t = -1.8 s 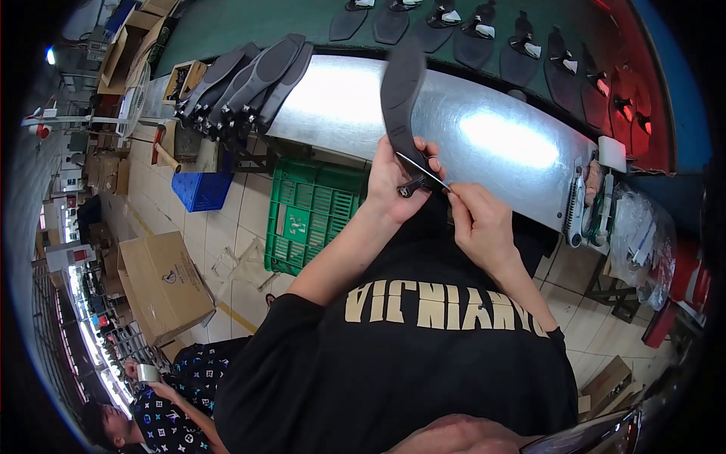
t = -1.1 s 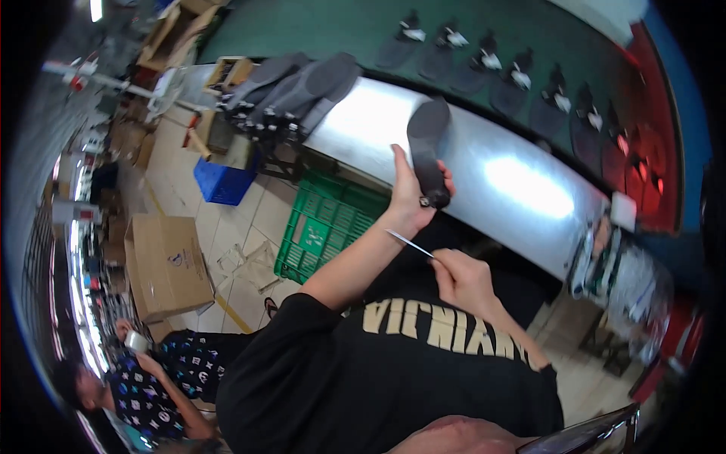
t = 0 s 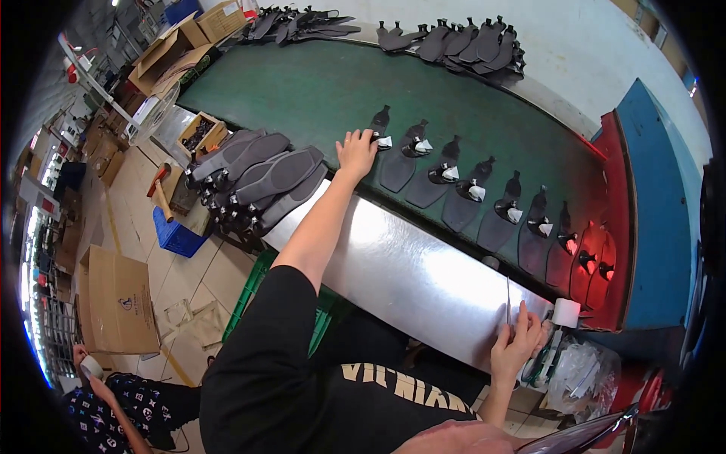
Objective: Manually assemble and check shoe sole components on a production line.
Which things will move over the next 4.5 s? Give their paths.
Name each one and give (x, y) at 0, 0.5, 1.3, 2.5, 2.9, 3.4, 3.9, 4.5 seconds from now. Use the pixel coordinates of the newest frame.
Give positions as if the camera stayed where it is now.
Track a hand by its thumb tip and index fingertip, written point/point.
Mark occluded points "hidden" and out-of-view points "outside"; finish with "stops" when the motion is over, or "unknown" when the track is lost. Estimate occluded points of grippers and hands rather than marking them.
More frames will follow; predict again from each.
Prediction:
black heeled shoe sole: (373, 133) (434, 299) (431, 356) (432, 365) (429, 355) (426, 359) (419, 366) (415, 369)
left hand: (377, 146)/(369, 134) (420, 280)/(426, 265) (403, 342)/(416, 323) (399, 349)/(422, 337) (406, 345)/(428, 327) (405, 345)/(425, 328) (407, 345)/(421, 337) (405, 355)/(408, 355)
right hand: (510, 329)/(525, 306) (476, 329)/(477, 300) (434, 375)/(444, 352) (428, 374)/(436, 350) (428, 369)/(428, 357) (416, 371)/(425, 362) (425, 366)/(435, 362) (429, 365)/(430, 361)

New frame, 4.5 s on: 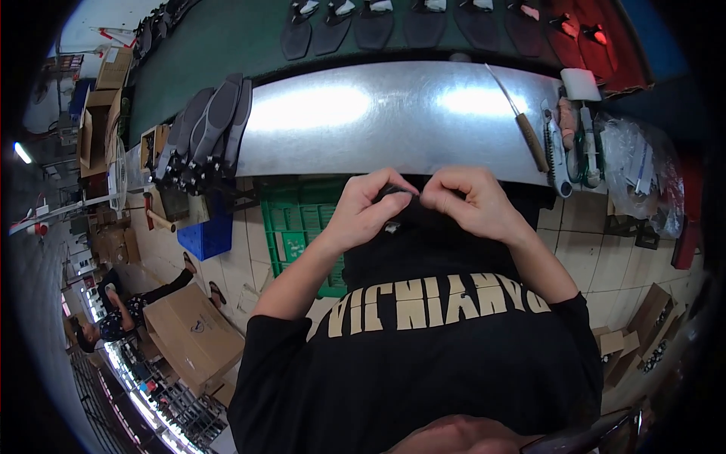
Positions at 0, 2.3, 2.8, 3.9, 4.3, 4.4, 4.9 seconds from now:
wooden-handled metal awl: (521, 118) (395, 197) (524, 103) (530, 116) stops
black heeled shoe sole: (420, 208) (370, 89) (187, 129) stops
black heeled shoe sole: (298, 32) (298, 32) (298, 32) (333, 31) (434, 172) (433, 171) (431, 187)
left hand: (402, 197)/(407, 196) (319, 133)/(354, 141) (157, 146)/(155, 153) (315, 44)/(308, 31) (381, 170)/(381, 143) (380, 176)/(380, 147) (386, 185)/(384, 153)
right hand: (434, 195)/(434, 191) (399, 209)/(395, 206) (524, 116)/(519, 92) (506, 130)/(503, 108) (449, 168)/(464, 141) (439, 193)/(445, 155) (437, 209)/(433, 171)

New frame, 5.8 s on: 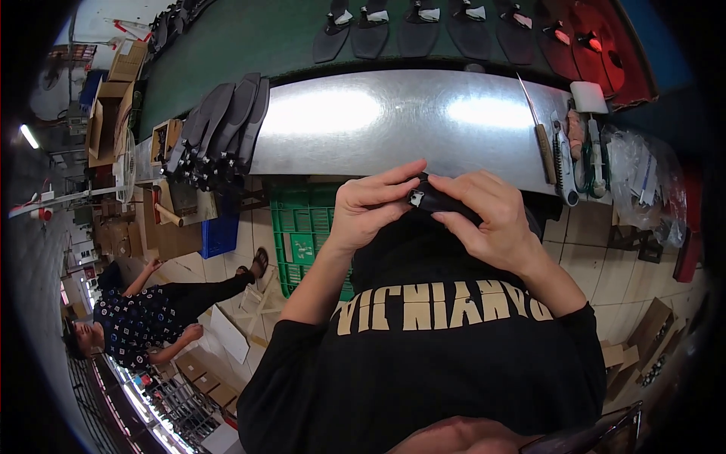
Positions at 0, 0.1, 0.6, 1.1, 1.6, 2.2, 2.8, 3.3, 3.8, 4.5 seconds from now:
wooden-handled metal awl: (539, 128) (539, 128) (539, 128) (539, 128) (539, 128) (539, 128) (535, 119) (423, 193) (425, 201) (413, 199)
black heeled shoe sole: (448, 203) (449, 203) (441, 198) (438, 197) (439, 206) (430, 213) (390, 115) (420, 117) (435, 146) (390, 100)
left hand: (405, 208)/(415, 182) (408, 206)/(420, 181) (412, 197)/(423, 166) (409, 190)/(417, 162) (415, 188)/(431, 180) (418, 193)/(423, 199) (342, 155)/(355, 146) (384, 151)/(396, 156) (342, 152)/(388, 164) (335, 141)/(374, 151)
right hand: (446, 216)/(440, 181) (446, 215)/(441, 180) (440, 217)/(438, 199) (436, 217)/(440, 202) (445, 202)/(453, 195) (439, 206)/(444, 199) (530, 128)/(533, 110) (424, 200)/(414, 165) (421, 205)/(413, 174) (422, 210)/(417, 205)

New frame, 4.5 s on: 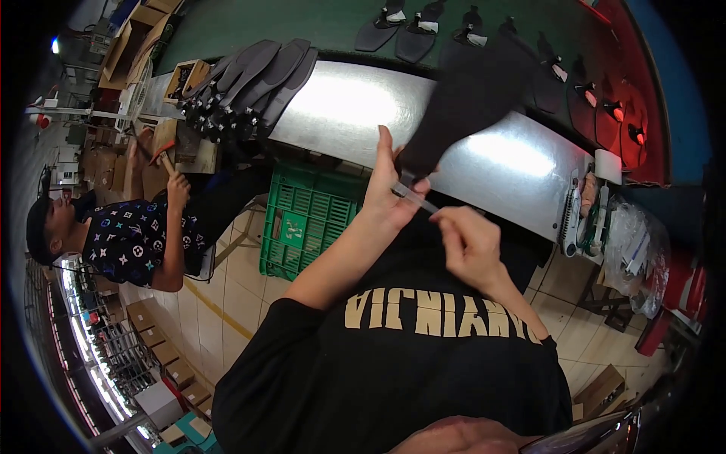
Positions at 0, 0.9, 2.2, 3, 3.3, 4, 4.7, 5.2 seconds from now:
wooden-handled metal awl: (437, 211) (507, 169) (558, 175) stops
black heeled shoe sole: (454, 113) (231, 70) (242, 67) stops
black heeled shoe sole: (380, 28) (380, 28) (479, 172) (466, 210) (466, 209) (460, 218) (456, 213) (453, 215)
left hand: (377, 134)/(414, 154) (201, 76)/(199, 83) (443, 156)/(452, 141) (436, 192)/(445, 167) (438, 195)/(447, 169) (434, 209)/(453, 186) (443, 203)/(461, 178) (439, 201)/(453, 177)
right hand: (444, 223)/(442, 218) (511, 173)/(504, 177) (513, 173)/(514, 141) (477, 229)/(486, 193) (478, 230)/(486, 195) (474, 229)/(480, 196) (468, 232)/(471, 215) (460, 231)/(469, 218)

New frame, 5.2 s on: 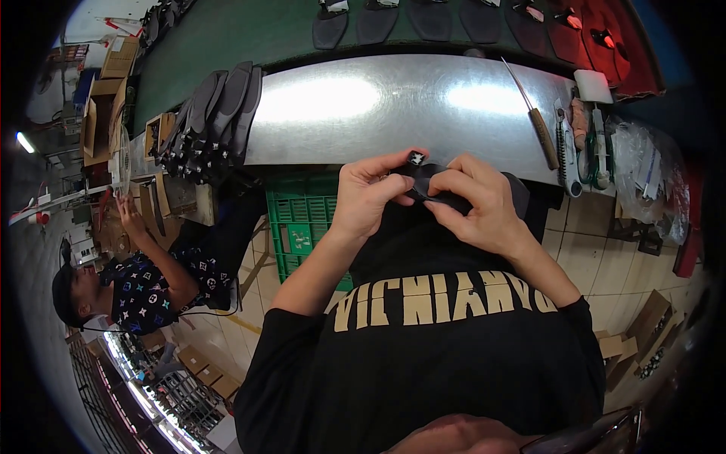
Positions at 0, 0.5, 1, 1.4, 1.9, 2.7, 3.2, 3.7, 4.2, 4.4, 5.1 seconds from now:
wooden-handled metal awl: (534, 112) (534, 112) (534, 112) (534, 112) (440, 170) (430, 188) (411, 200) (425, 174) (434, 143) (420, 136) (510, 102)
black heeled shoe sole: (438, 185) (438, 189) (433, 201) (426, 184) (411, 106) (456, 125) (453, 127) (372, 94) (392, 95) (392, 90) (187, 99)
left hand: (405, 181)/(413, 150) (401, 172)/(421, 158) (415, 186)/(424, 183) (373, 164)/(385, 159) (365, 140)/(380, 139) (346, 143)/(400, 153) (310, 147)/(382, 149) (348, 126)/(386, 132) (352, 129)/(394, 134) (360, 124)/(401, 126) (167, 129)/(172, 128)
right hand: (435, 206)/(439, 191) (442, 188)/(451, 180) (436, 194)/(444, 188) (471, 147)/(473, 127) (450, 176)/(439, 147) (431, 179)/(414, 165) (426, 205)/(415, 199) (430, 182)/(433, 183) (424, 158)/(427, 141) (420, 145)/(424, 134) (510, 115)/(500, 97)

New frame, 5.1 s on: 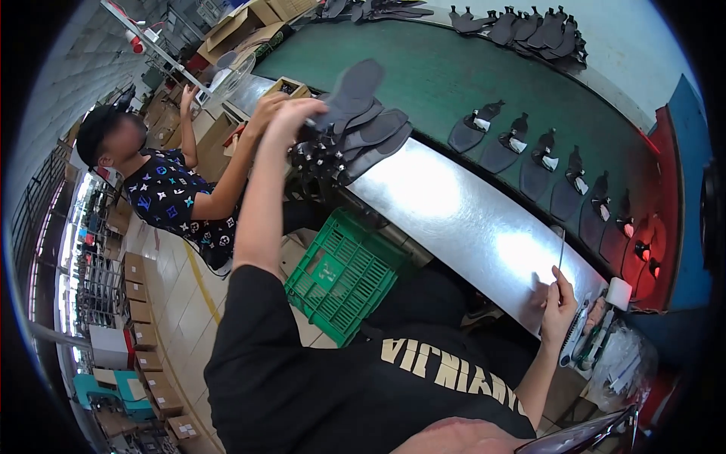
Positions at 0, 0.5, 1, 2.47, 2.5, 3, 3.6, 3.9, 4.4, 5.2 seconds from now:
wooden-handled metal awl: (559, 276) (571, 296) stops
black heeled shoe sole: (346, 100) (334, 112) stops
black heeled shoe sole: (474, 127) (474, 127) (476, 119) (495, 299) (495, 299) (493, 302) (493, 308) (498, 305) (488, 303) (485, 309)
left hand: (322, 108)/(323, 110) (463, 118)/(455, 99) (466, 123)/(464, 112) (467, 279)/(479, 259) (467, 279)/(479, 260) (466, 286)/(480, 266) (460, 295)/(485, 281) (470, 290)/(492, 275) (468, 289)/(490, 272) (471, 272)/(489, 261)
right hand: (553, 285)/(554, 269) (566, 299)/(573, 286) (563, 296)/(575, 279) (492, 318)/(507, 290) (492, 318)/(507, 291) (493, 318)/(505, 291) (491, 318)/(503, 292) (492, 314)/(502, 291) (486, 316)/(490, 305) (481, 315)/(494, 302)

